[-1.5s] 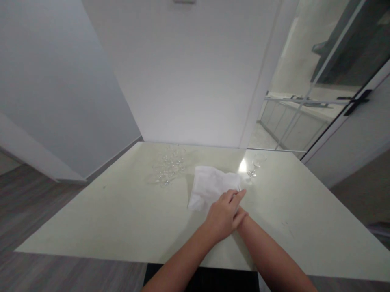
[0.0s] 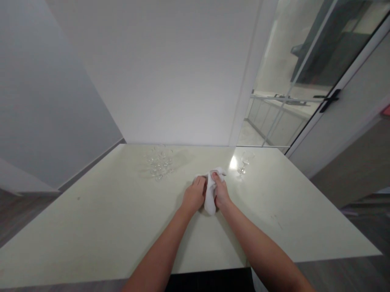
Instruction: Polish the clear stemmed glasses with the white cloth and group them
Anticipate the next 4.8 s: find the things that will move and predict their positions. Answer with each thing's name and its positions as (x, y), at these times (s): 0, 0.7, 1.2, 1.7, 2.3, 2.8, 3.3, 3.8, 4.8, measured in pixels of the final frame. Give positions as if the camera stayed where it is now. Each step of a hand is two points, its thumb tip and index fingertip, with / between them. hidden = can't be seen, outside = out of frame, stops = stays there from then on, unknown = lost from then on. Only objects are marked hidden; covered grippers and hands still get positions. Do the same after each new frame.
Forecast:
white cloth: (210, 193) (213, 189) (214, 189) (215, 189) (217, 189) (216, 184) (214, 186) (219, 186) (214, 187)
left hand: (207, 188)/(208, 184) (211, 182)/(211, 191) (211, 184)/(208, 188) (212, 186)/(209, 189) (211, 188)/(208, 187) (214, 189)/(209, 187) (213, 185)/(213, 187) (215, 183)/(213, 195) (213, 184)/(210, 195)
right hand: (213, 174)/(213, 176) (213, 176)/(210, 180) (215, 174)/(217, 173) (218, 172)/(217, 175) (217, 172)/(218, 173) (212, 176)/(217, 172) (211, 175)/(216, 172) (225, 169)/(216, 176) (214, 174)/(214, 175)

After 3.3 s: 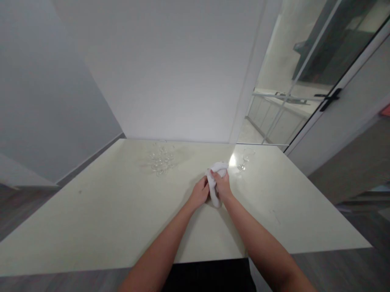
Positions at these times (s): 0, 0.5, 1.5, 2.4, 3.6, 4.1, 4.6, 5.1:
white cloth: (214, 182) (219, 182) (214, 183) (213, 182) (217, 185) (213, 191) (213, 197) (214, 196)
clear stemmed glass: hidden (213, 178) hidden hidden (208, 180) (200, 186) (203, 187) (203, 184)
left hand: (213, 181)/(213, 183) (215, 179)/(213, 191) (213, 180)/(211, 191) (214, 182)/(210, 183) (207, 177)/(205, 188) (208, 187)/(201, 186) (203, 179)/(201, 183) (209, 182)/(204, 183)
right hand: (212, 171)/(216, 168) (226, 166)/(217, 173) (215, 170)/(214, 171) (213, 172)/(215, 169) (217, 169)/(211, 174) (207, 186)/(208, 186) stops

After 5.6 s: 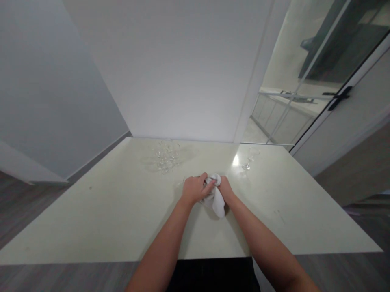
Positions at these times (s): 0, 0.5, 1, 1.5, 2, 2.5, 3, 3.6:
left hand: (214, 182)/(207, 182) (211, 178)/(204, 185) (213, 179)/(208, 176) (214, 180)/(208, 174) (218, 184)/(212, 177) (216, 182)/(210, 178) (216, 181)/(211, 178) (219, 191)/(211, 180)
right hand: (210, 182)/(213, 187) (207, 183)/(208, 184) (209, 186)/(206, 182) (208, 182)/(208, 183) stops

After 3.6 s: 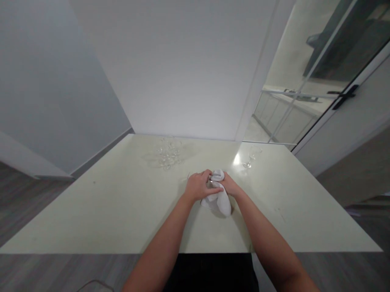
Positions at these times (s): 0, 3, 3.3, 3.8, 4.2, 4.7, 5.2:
white cloth: (220, 195) (215, 204) (211, 200) (214, 203) (219, 203) (210, 187) (210, 193)
clear stemmed glass: (210, 180) (207, 171) (206, 171) (208, 173) (206, 171) (195, 168) (206, 170)
left hand: (220, 189)/(212, 177) (222, 176)/(207, 160) (212, 170)/(201, 163) (212, 171)/(207, 164) (205, 171)/(207, 162) (199, 167)/(187, 157) (214, 177)/(201, 160)
right hand: (211, 182)/(211, 183) (204, 183)/(201, 181) (202, 186)/(199, 180) (202, 185)/(201, 180) (209, 185)/(207, 184) (210, 171)/(207, 171) (211, 171)/(205, 171)

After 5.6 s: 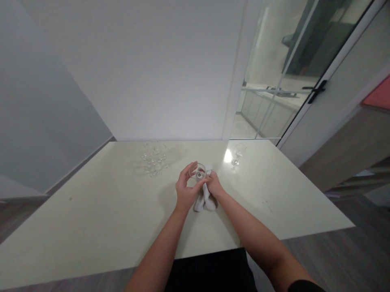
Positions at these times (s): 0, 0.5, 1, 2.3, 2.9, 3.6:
white cloth: (207, 195) (203, 198) (193, 189) stops
clear stemmed glass: (197, 173) (191, 167) (239, 168) stops
left hand: (205, 181)/(192, 165) (206, 171)/(186, 158) (246, 173)/(237, 163) (250, 194)/(247, 178) stops
right hand: (201, 173)/(197, 176) (199, 172)/(194, 175) (193, 186)/(192, 187) stops

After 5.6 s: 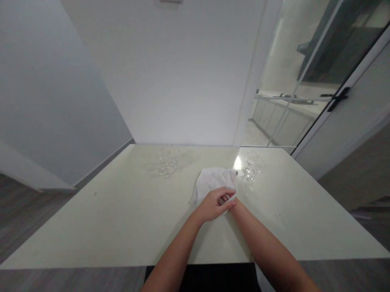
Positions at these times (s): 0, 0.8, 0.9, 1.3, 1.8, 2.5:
white cloth: (213, 183) (214, 191) (215, 191) (212, 192) (210, 193) (212, 195)
clear stemmed glass: (166, 168) (167, 169) (167, 170) (166, 171) (201, 189) (202, 186)
left hand: (236, 205)/(237, 196) (175, 171)/(159, 166) (175, 172)/(160, 166) (171, 172)/(165, 169) (199, 191)/(199, 187) (205, 192)/(200, 193)
right hand: (214, 189)/(213, 189) (222, 175)/(207, 178) (222, 175)/(207, 178) unknown

